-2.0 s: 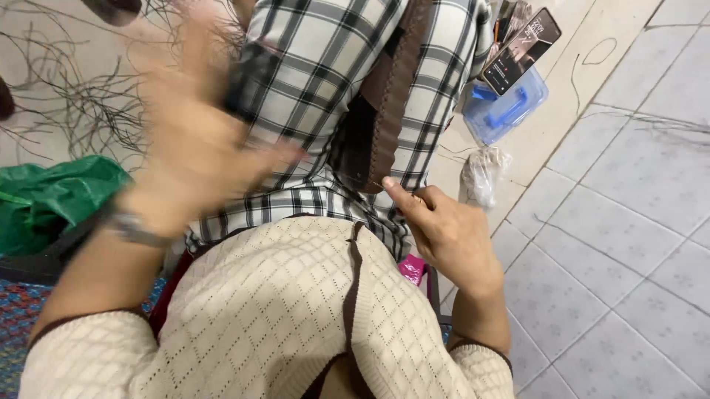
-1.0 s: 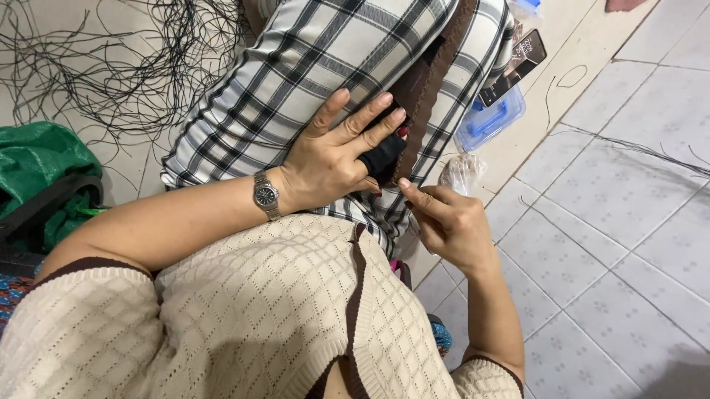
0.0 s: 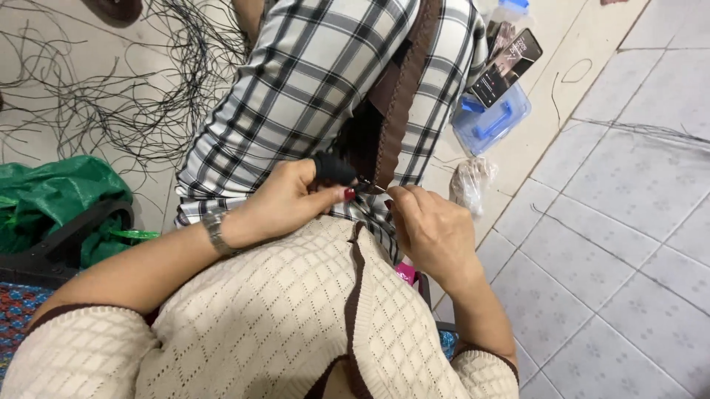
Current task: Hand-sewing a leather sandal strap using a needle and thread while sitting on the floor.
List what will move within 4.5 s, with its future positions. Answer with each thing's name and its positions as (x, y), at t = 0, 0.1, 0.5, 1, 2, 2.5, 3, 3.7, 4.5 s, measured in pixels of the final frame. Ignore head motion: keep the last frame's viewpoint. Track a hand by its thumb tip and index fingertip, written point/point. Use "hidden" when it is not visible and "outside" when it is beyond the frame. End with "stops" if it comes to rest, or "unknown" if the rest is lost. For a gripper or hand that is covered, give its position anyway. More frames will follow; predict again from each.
brown leather sandal: (396, 98) (396, 98) (396, 98) (396, 98) (393, 101) (405, 99) (387, 89) (380, 83) (352, 105)
wood-handled sewing awl: (384, 193) (382, 193) (392, 203) (382, 196) (424, 235) (436, 242) (511, 227) (538, 236) (343, 205)
black sewing thread: (362, 184) (361, 184) (359, 194) (358, 191) (382, 215) (393, 219) (434, 203) hidden hidden
left hand: (343, 195)/(350, 180) (343, 193)/(347, 181) (336, 196)/(340, 179) (343, 193)/(344, 173) (372, 198)/(373, 173) (373, 198)/(366, 178) (386, 194)/(345, 160) (375, 182)/(339, 171) (329, 198)/(296, 194)
right hand: (397, 202)/(392, 190) (397, 203)/(391, 191) (415, 219)/(394, 201) (395, 207)/(387, 192) (390, 232)/(391, 227) (405, 238)/(414, 248) (496, 218)/(500, 224) (517, 227)/(549, 225) (353, 210)/(332, 185)

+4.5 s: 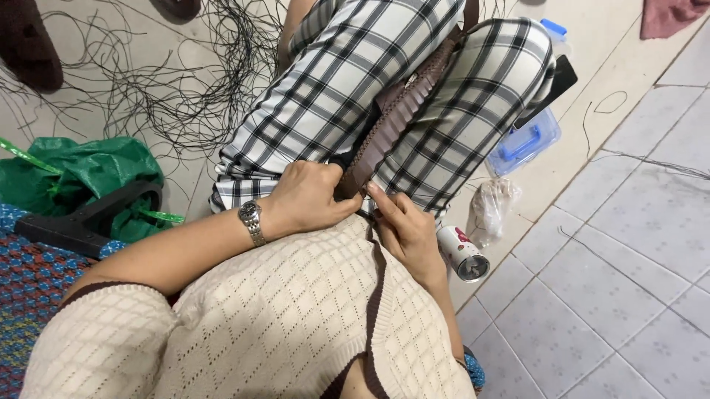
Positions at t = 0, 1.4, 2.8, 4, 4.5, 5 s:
brown leather sandal: (399, 111) (395, 110) (395, 111) (405, 115) (394, 114) (418, 108)
wood-handled sewing awl: (375, 207) (369, 202) (366, 192) (370, 206) (414, 219) (459, 232)
black sewing thread: hidden hidden (350, 198) (362, 209) (383, 207) (402, 206)
left hand: (360, 199)/(326, 191) (361, 194)/(334, 185) (336, 204)/(326, 196) (355, 205)/(332, 187) (356, 190)/(335, 144) (151, 86)/(104, 57)
right hand: (383, 214)/(368, 186) (375, 210)/(365, 181) (368, 200)/(369, 180) (376, 213)/(372, 193) (404, 248)/(397, 224) (427, 229)/(443, 203)

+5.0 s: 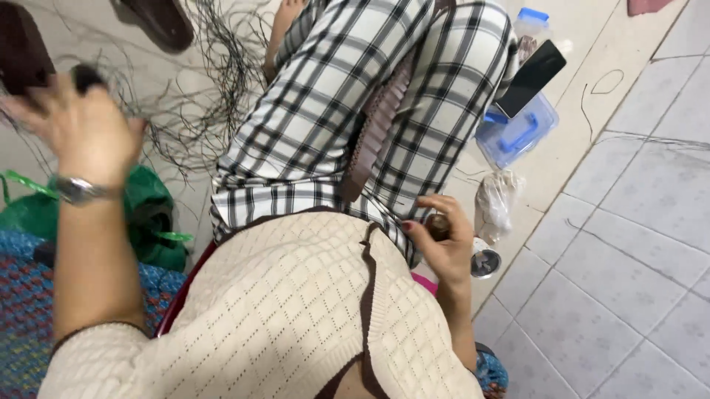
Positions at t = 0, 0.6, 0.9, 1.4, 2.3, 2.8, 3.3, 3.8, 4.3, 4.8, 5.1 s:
brown leather sandal: (383, 113) (374, 110) (373, 113) (358, 117) (359, 116) (361, 113) (360, 116) (354, 118) (354, 118) (344, 114) (344, 114)
wood-handled sewing awl: (437, 225) (428, 202) (387, 225) (617, 293) (334, 194) (338, 195) (334, 188) (340, 194) (335, 198) (368, 227) (367, 215)
black sewing thread: (383, 207) (381, 210) (361, 204) hidden hidden hidden hidden (314, 182) (328, 200) (341, 198) (344, 193)
left hand: (141, 121)/(97, 100) (343, 187)/(338, 152) (349, 187)/(340, 148) (326, 182)/(315, 149) (333, 194)/(306, 188) (332, 195)/(309, 187) (324, 212)/(301, 192) (293, 183)/(306, 164) (320, 201)/(295, 194) (309, 191)/(299, 181) (307, 190)/(300, 180)
right hand: (406, 226)/(419, 199) (415, 208)/(411, 187) (369, 225)/(366, 208) (686, 326)/outside (346, 205)/(327, 180) (342, 202)/(333, 178) (332, 194)/(332, 177) (338, 200)/(340, 187) (337, 203)/(333, 187) (370, 235)/(353, 219) (368, 213)/(358, 198)

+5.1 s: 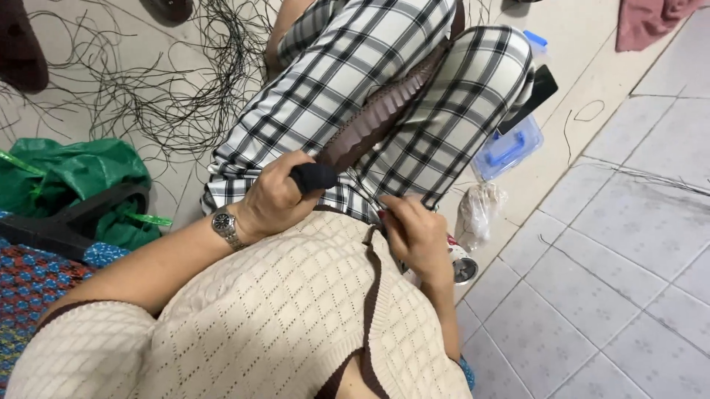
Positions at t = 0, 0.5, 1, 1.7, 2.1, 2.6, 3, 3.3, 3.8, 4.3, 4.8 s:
brown leather sandal: (383, 113) (383, 118) (374, 111) (502, 165) (561, 163) (528, 150) (555, 209) (555, 209) (546, 139) (458, 108) (450, 109)
wood-handled sewing awl: (384, 215) (540, 260) (566, 294) (521, 203) (522, 177) (517, 186) (573, 261) (571, 232) (568, 186) (476, 146) (502, 170)
black sewing thread: (362, 191) (422, 223) hidden hidden (511, 166) (502, 160) (512, 214) (485, 116) (262, 84) hidden hidden
left hand: (324, 184)/(319, 174) (344, 186)/(338, 146) (337, 150)/(345, 113) (366, 171)/(375, 149) (487, 178)/(469, 171) (472, 176)/(459, 169) (510, 214)/(487, 202) (427, 117)/(465, 80) outside (120, 89)/(74, 88) (366, 87)/(338, 106)
right hand: (384, 213)/(377, 197) (536, 255)/(550, 247) (626, 295)/(641, 292) (511, 189)/(520, 183) (504, 157)/(522, 147) (500, 149)/(523, 153) (513, 214)/(553, 210) (517, 134)/(530, 118) (553, 160)/(593, 129) (453, 128)/(489, 89) (491, 168)/(502, 126)

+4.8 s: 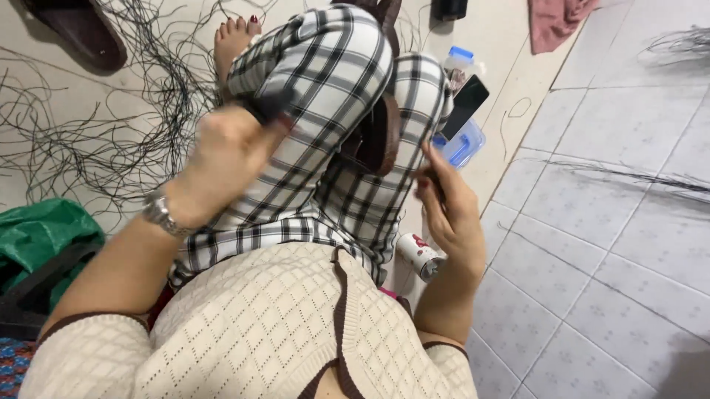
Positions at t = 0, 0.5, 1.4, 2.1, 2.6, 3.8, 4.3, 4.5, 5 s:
brown leather sandal: (377, 135) (384, 144) (390, 150) (384, 148) (386, 135) (382, 137) (387, 139) (384, 141) (376, 143)
wood-handled sewing awl: (433, 183) (420, 193) (411, 188) (413, 200) (396, 188) (428, 233) (444, 226) (427, 221) (591, 291)
black sewing thread: hidden hidden hidden hidden (368, 164) (390, 203) (402, 205) (382, 203) (482, 229)
left hand: (296, 126)/(275, 146) (369, 168)/(370, 149) (373, 162)/(374, 150) (373, 145)/(380, 136) (362, 169)/(338, 175) (364, 179)/(369, 159) (379, 182)/(380, 166) (358, 186)/(356, 183) (116, 32)/(100, 43)
right hand: (423, 182)/(425, 144) (411, 201)/(403, 172) (410, 209)/(396, 169) (398, 198)/(390, 171) (390, 195)/(394, 179) (398, 221)/(399, 208) (420, 223)/(421, 222) (405, 219)/(398, 213) (635, 292)/(651, 293)

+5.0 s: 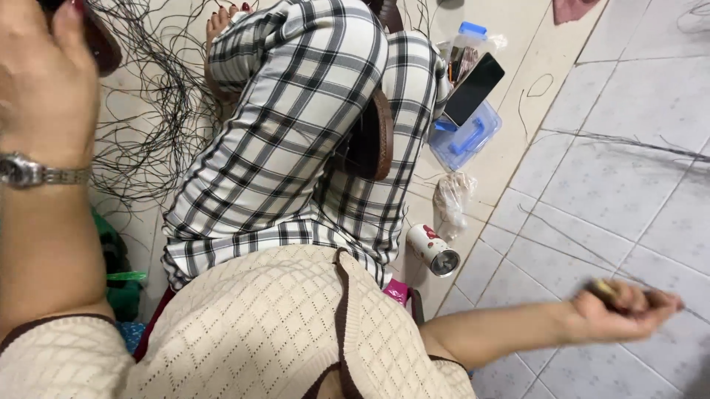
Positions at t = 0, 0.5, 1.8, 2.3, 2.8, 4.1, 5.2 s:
brown leather sandal: (372, 135) (372, 135) (379, 135) (388, 141) (384, 147) (374, 149) (377, 141)
wood-handled sewing awl: (608, 292) (406, 210) (416, 194) (415, 193) (406, 188) (389, 206) (420, 244)
black sewing thread: (488, 233) (374, 187) hidden hidden hidden (366, 203) (384, 211)
left hand: (83, 22)/(65, 35) (366, 173)/(329, 175) (361, 188)/(372, 120) (375, 161)/(374, 150) (371, 152)/(376, 143) (346, 209)/(326, 203) (359, 186)/(352, 178)
right hand: (658, 295)/(677, 297) (380, 195)/(383, 192) (409, 202)/(389, 172) (413, 207)/(394, 170) (406, 196)/(385, 171) (392, 205)/(387, 192) (387, 235)/(393, 226)

